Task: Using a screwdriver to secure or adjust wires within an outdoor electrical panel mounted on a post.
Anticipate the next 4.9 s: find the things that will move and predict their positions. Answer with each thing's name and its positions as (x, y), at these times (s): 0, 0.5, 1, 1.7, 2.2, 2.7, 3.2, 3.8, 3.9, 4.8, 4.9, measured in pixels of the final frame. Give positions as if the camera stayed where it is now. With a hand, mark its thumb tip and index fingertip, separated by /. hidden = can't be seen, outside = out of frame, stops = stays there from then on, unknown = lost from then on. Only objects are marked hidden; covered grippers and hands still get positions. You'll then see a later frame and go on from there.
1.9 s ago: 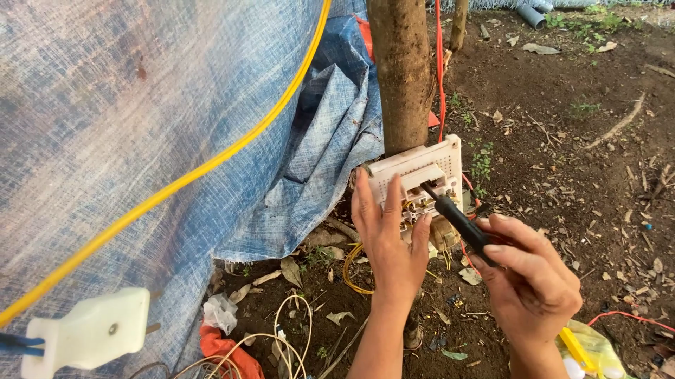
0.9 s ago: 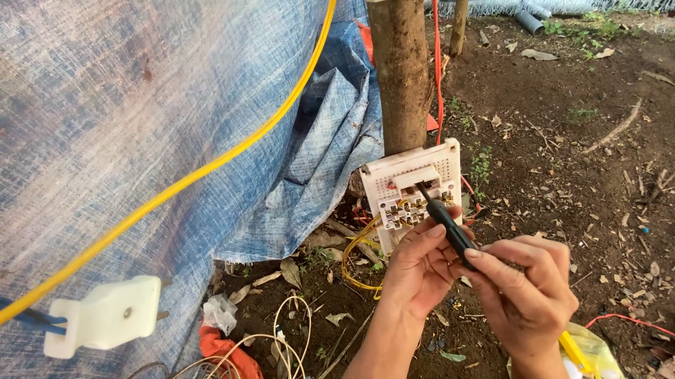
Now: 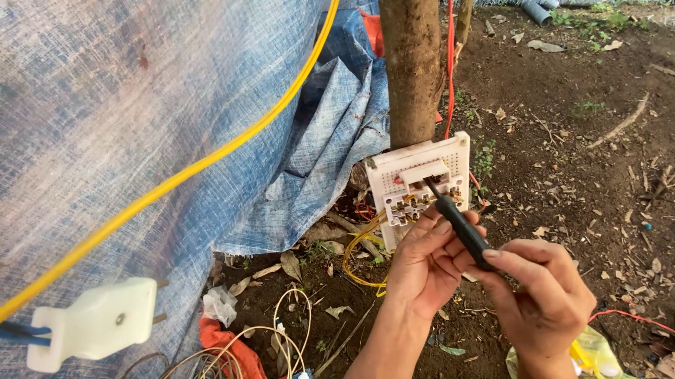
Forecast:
black-handled screwdriver: (459, 223) (455, 222) (458, 224) (459, 226) (458, 224) (455, 223) (452, 226) (447, 226) (444, 225) (452, 221) (451, 219)
left hand: (445, 225)/(450, 203) (445, 225)/(446, 199) (447, 226)/(446, 201) (453, 231)/(442, 206) (453, 232)/(445, 206) (442, 224)/(440, 201) (439, 224)/(434, 203) (436, 224)/(434, 205) (438, 221)/(432, 203) (411, 202)/(398, 187) (423, 196)/(411, 175)
right hand: (473, 268)/(494, 255) (468, 272)/(478, 264) (464, 265)/(485, 250) (469, 261)/(482, 247) (465, 259)/(477, 248) (465, 264)/(485, 263) (454, 272)/(479, 262) (452, 276)/(474, 269) (454, 277)/(475, 270) (454, 244)/(462, 233) (455, 243)/(466, 228)

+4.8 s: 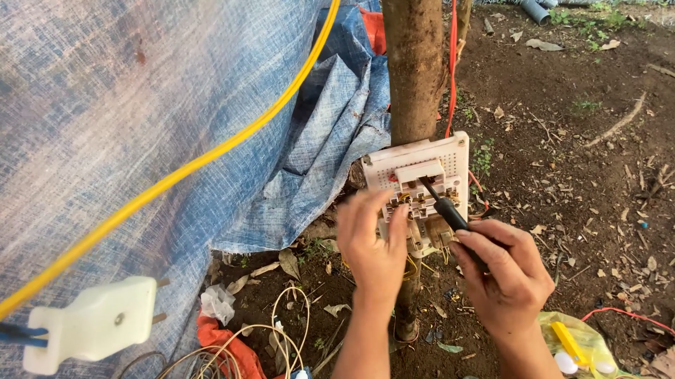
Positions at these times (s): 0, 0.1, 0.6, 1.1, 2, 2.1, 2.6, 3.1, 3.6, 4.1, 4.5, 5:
black-handled screwdriver: (455, 220) (454, 218) (462, 216) (463, 216) (462, 214) (461, 214) (460, 215) (493, 219) (489, 213) (480, 214) (486, 213) (467, 220)
left hand: (413, 202)/(400, 186) (424, 196)/(413, 175) (422, 186)/(422, 172) (420, 184)/(422, 172) (425, 183)/(427, 170) (425, 183)/(428, 169) (419, 204)/(403, 180) (426, 210)/(412, 181) stops
right hand: (456, 244)/(465, 232) (458, 242)/(469, 227) (467, 242)/(488, 232) (469, 242)/(490, 236) (463, 245)/(486, 238) (466, 243)/(483, 235) (471, 242)/(483, 233) (510, 248)/(533, 240) (498, 240)/(521, 234) (492, 246)/(520, 242) (494, 251)/(516, 239) (479, 253)/(500, 244)

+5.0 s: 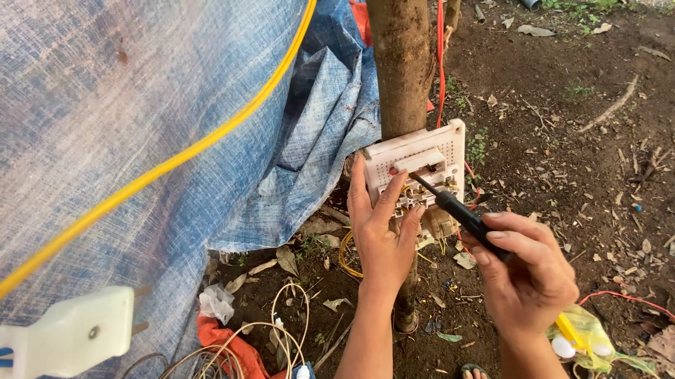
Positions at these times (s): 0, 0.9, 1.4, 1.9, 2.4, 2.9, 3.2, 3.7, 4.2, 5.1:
black-handled screwdriver: (461, 214) (454, 214) (455, 214) (447, 215) (480, 208) (471, 206) (472, 203) (470, 205) stops
right hand: (474, 247)/(494, 238) (467, 250)/(485, 241) (466, 250)/(481, 241) (460, 253)/(467, 237) (494, 239)/(513, 227) (481, 236)/(500, 223) (484, 234)/(505, 224) (480, 234)/(500, 224) (481, 244)/(516, 233) (476, 240)/(491, 224)

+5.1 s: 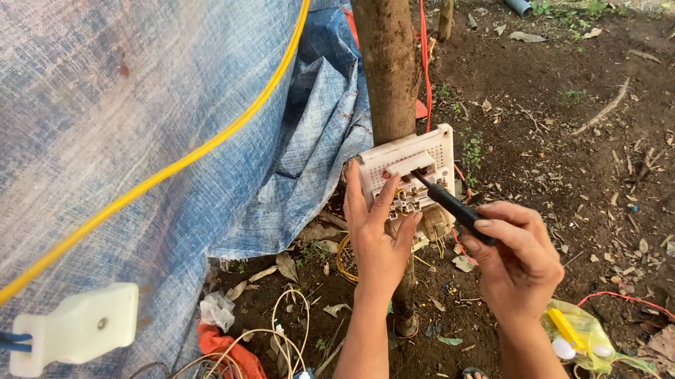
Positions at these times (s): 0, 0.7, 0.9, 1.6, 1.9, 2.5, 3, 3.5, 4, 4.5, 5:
black-handled screwdriver: (454, 206) (455, 208) (452, 209) (485, 209) (482, 201) (479, 202) (468, 206) (466, 204) (440, 213) (451, 211) (457, 204)
right hand: (465, 241)/(479, 226) (473, 252)/(485, 236) (466, 249)/(482, 232) (510, 238)/(526, 235) (503, 230)/(524, 224) (498, 232)/(510, 227) (489, 232)/(510, 227) (484, 228)/(508, 225) (453, 263)/(458, 256) (466, 260)/(478, 246) (481, 245)/(485, 243)

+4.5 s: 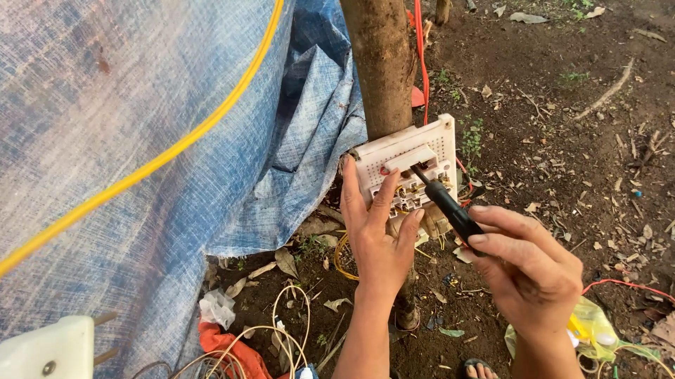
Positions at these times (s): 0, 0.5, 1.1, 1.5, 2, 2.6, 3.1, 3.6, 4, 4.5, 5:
black-handled screwdriver: (448, 207) (454, 201) (446, 204) (446, 208) (449, 210) (445, 210) (441, 214) (431, 215) (432, 210) (432, 202) (433, 195)
left hand: (420, 210)/(400, 171) (422, 211)/(402, 170) (405, 188)/(394, 153) (405, 186)/(395, 163) (442, 220)/(468, 211) (423, 211)/(396, 184) (435, 224)/(457, 208) (422, 223)/(447, 202) (425, 219)/(439, 217) (396, 176)/(391, 152) (393, 173)/(398, 156)
right hand: (464, 258)/(477, 244) (479, 243)/(483, 241) (468, 242)/(479, 232) (464, 242)/(480, 237) (455, 238)/(489, 234) (447, 242)/(485, 228) (437, 247)/(471, 228) (432, 250)/(462, 237) (442, 246)/(450, 229) (444, 230)/(457, 212) (440, 204)/(455, 195)

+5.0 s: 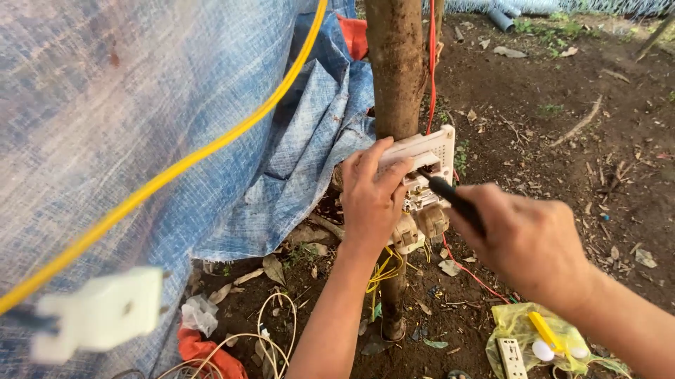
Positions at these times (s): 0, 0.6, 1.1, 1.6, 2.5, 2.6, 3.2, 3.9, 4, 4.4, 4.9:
black-handled screwdriver: (450, 197) (449, 194) (441, 194) (439, 192) (454, 194) (451, 195) (449, 192) (440, 184) (441, 184) (437, 185) (432, 179)
right hand: (457, 205)/(471, 197) (457, 206)/(465, 189) (460, 217)/(456, 185) (462, 220)/(440, 185) (457, 206)/(442, 183) (458, 209)/(437, 181) (460, 206)/(436, 177) (451, 193)/(440, 179) (450, 194)/(438, 175) (449, 193)/(436, 177) (444, 191)/(433, 177)

